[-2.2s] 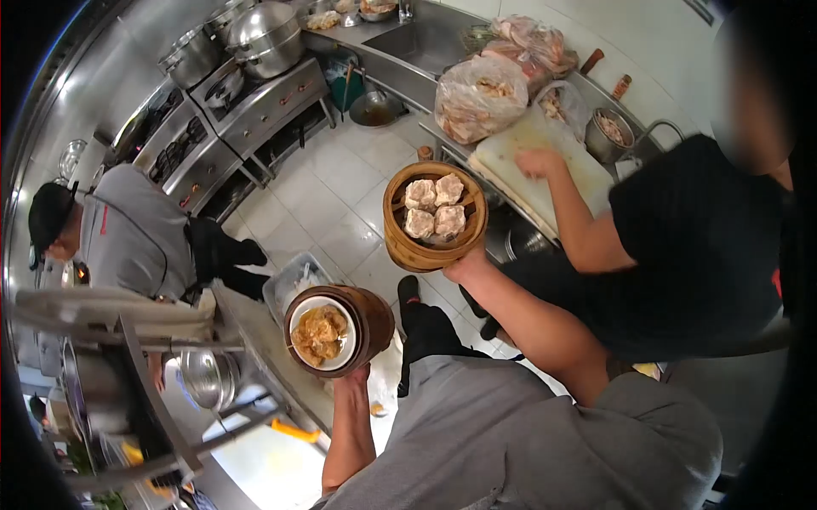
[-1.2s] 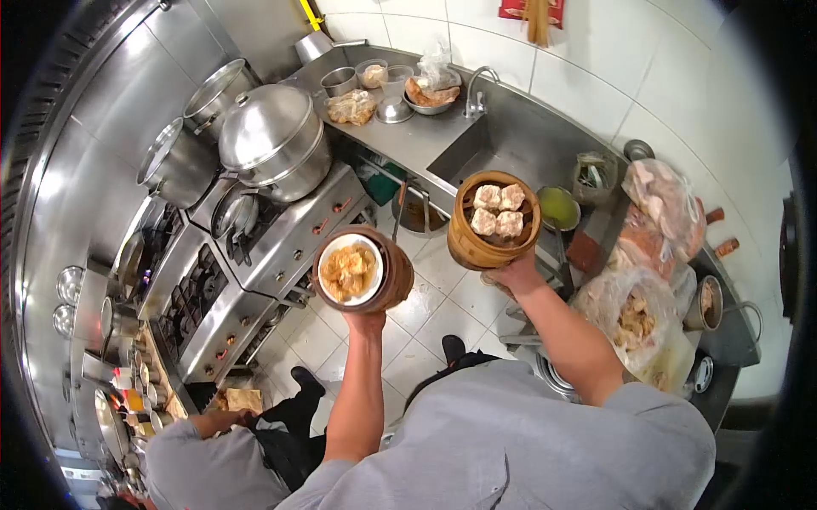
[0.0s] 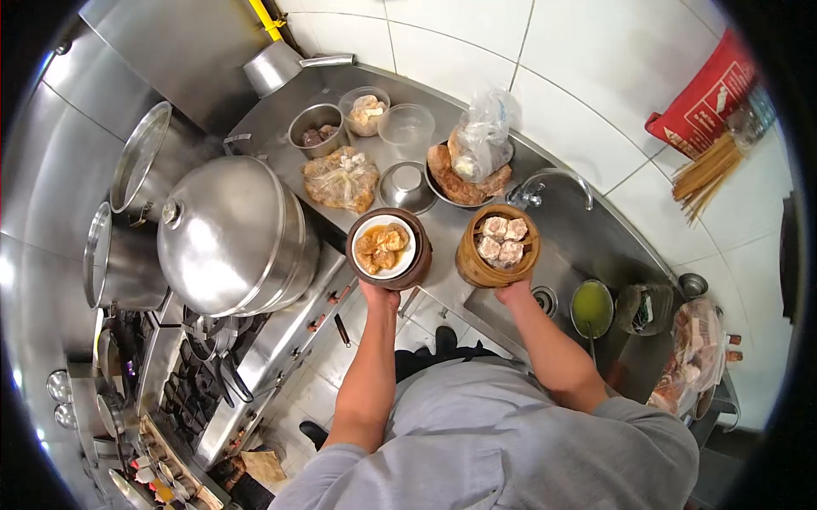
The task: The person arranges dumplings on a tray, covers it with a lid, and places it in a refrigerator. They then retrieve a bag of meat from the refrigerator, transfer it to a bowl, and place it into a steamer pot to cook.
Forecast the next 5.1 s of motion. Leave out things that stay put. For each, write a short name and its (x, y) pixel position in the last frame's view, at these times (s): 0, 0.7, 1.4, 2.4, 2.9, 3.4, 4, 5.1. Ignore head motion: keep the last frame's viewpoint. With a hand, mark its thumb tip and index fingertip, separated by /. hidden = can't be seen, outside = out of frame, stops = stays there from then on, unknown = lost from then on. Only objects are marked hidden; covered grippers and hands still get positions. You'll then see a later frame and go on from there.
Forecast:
dark brown steamer basket with white dish of orange food: (387, 247) (393, 227) (396, 223) (396, 223) (396, 225) (399, 223) (366, 181) (218, 206)
bamboo basket of four dumplings: (502, 242) (489, 229) stops
bamboo basket of four dumplings: (479, 274) (472, 265) stops
domed steel steamer lid: (222, 235) (222, 235) (215, 238) (95, 255) (100, 238) stops
left hand: (360, 261)/(373, 247) (360, 248)/(373, 257) (174, 217)/(170, 199) (70, 192)/(67, 186) (341, 205)/(361, 217) (355, 206)/(377, 214) (307, 169)/(334, 175) (190, 209)/(195, 210)
right hand: (522, 246)/(504, 237) (507, 255)/(498, 251) (528, 265)/(517, 268) (461, 296)/(461, 297) (436, 222)/(429, 222) (438, 219)/(428, 225) (408, 168)/(401, 173) (223, 213)/(230, 201)

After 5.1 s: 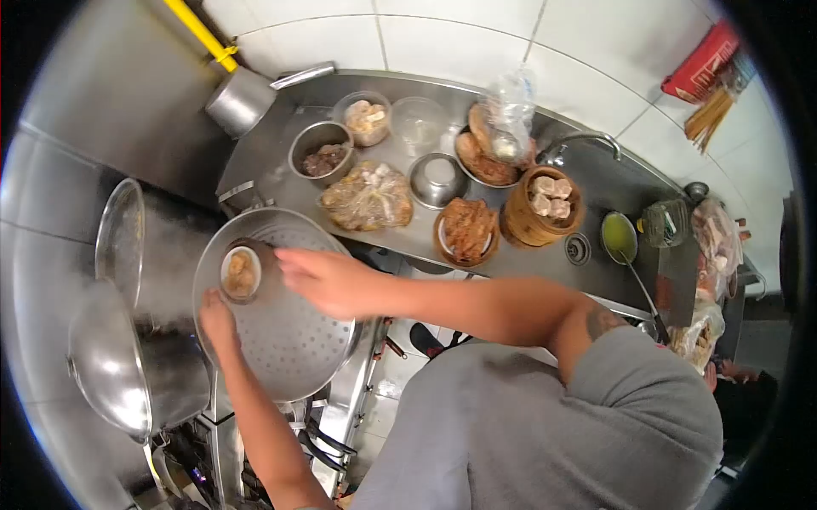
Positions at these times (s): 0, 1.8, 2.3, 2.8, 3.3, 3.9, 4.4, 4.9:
bamboo basket of four dumplings: (550, 200) (550, 200) (550, 200) (538, 202) (519, 223) (253, 295) (290, 300) (290, 280)
bamboo basket of four dumplings: (525, 231) (525, 231) (525, 231) (531, 239) (516, 263) (311, 321) (330, 316) (324, 302)
left hand: (214, 288)/(217, 287) (242, 330)/(241, 324) (380, 310)/(389, 308) (504, 195)/(510, 203) (467, 223)/(479, 231) (229, 341)/(256, 312) (276, 333)/(279, 307) (266, 315)/(278, 296)
right hand: (295, 278)/(290, 261) (267, 320)/(260, 326) (544, 217)/(532, 209) (571, 185)/(547, 189) (555, 201)/(520, 207) (249, 238)/(253, 272) (270, 268)/(278, 285) (305, 233)/(303, 239)

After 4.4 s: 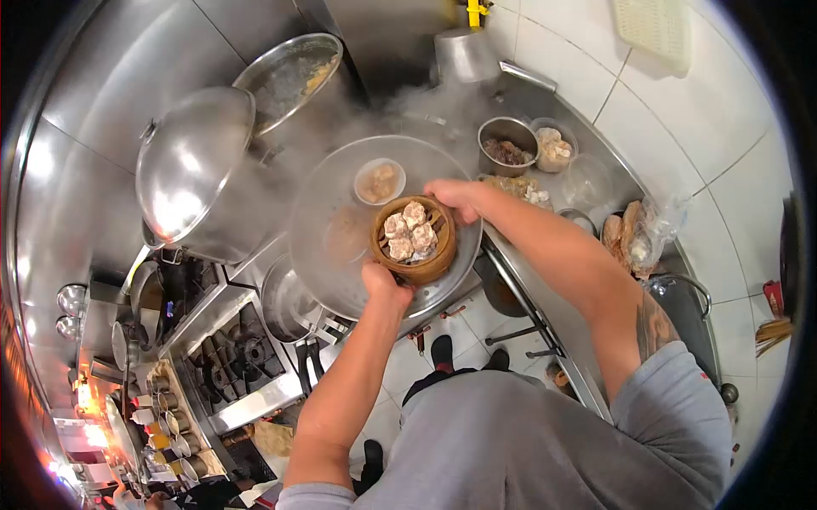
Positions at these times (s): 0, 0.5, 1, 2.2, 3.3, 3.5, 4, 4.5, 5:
bamboo basket of four dumplings: (412, 235) (427, 219) (429, 218) (435, 212) stops
bamboo basket of four dumplings: (425, 273) (430, 258) (434, 256) (437, 247) stops
domed steel steamer lid: (194, 163) (194, 163) (194, 163) (194, 163) (194, 164) (195, 164) (220, 179) (409, 222) (209, 174)
left hand: (379, 250)/(397, 233) (387, 229)/(404, 224) (391, 216)/(403, 234) (375, 223)/(378, 225) (153, 122)/(149, 118) (153, 123)/(150, 118) (164, 112)/(159, 103) (366, 141)/(333, 116) (149, 105)/(137, 115)
right hand: (419, 197)/(412, 215) (514, 192)/(497, 195) (455, 196)/(460, 200) (501, 191)/(510, 189) (484, 207)/(488, 200) (477, 199)/(482, 198) (514, 212)/(516, 211) (562, 267)/(561, 263) (476, 197)/(484, 210)

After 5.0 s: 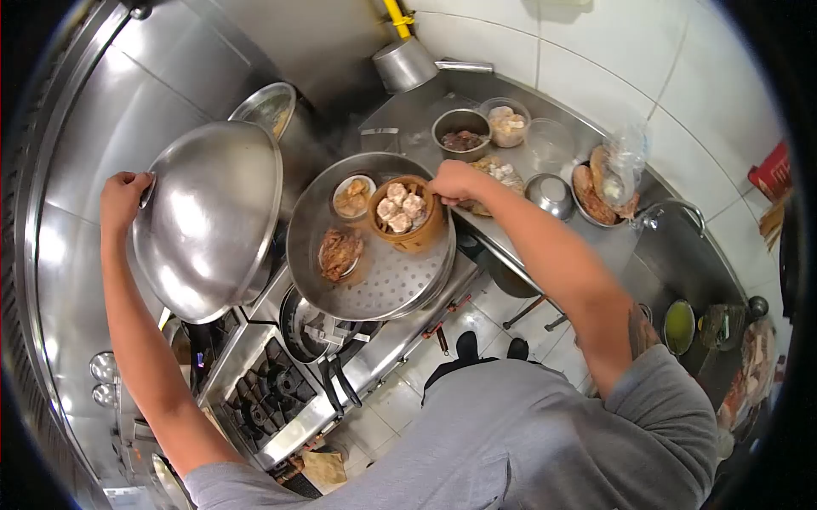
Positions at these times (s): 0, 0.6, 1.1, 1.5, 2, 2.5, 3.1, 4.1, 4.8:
bamboo basket of four dumplings: (403, 209) (382, 198) (415, 226) (401, 252) (366, 282) (374, 283) hidden hidden hidden
domed steel steamer lid: (207, 219) (197, 226) (189, 225) (189, 225) (189, 225) (218, 219) (371, 224) (383, 225) (383, 225)
left hand: (148, 174)/(139, 184) (151, 197)/(144, 207) (335, 251)/(326, 218) (328, 249)/(323, 224) (150, 178)/(145, 172) (162, 193)/(164, 188) (327, 190)/(321, 178) (612, 228)/(610, 217) (677, 250)/(676, 260)
right hand: (433, 185)/(444, 195) (410, 184)/(432, 185) (453, 213)/(467, 219) (429, 241)/(447, 241) (389, 276)/(393, 274) (547, 274)/(544, 272) (660, 216)/(653, 215) (663, 266)/(662, 268) (689, 266)/(683, 268)

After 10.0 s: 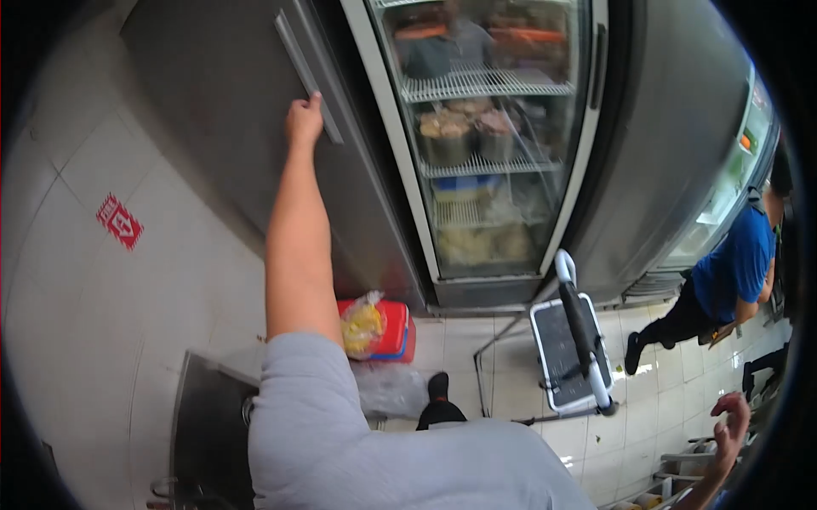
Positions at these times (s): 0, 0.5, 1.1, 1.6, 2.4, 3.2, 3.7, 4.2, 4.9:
steel refrigerator door: (249, 127) (219, 112) (136, 154) (130, 138) (130, 138) (137, 136) (353, 144) hidden hidden
clear plastic bag of meat: hidden hidden hidden outside outside outside (441, 15) (682, 453) outside
left hand: (318, 92)/(307, 105) (241, 159)/(252, 176) (181, 262)/(190, 256) (180, 265)/(186, 260) (188, 261)/(192, 256) (192, 265)/(194, 258) (314, 94)/(312, 93) (623, 291)/(633, 238) outside
right hand: (719, 427)/(731, 393) (463, 150)/(459, 135) (236, 2)/outside outside outside outside (500, 15)/(514, 19) (702, 459)/(704, 440) outside

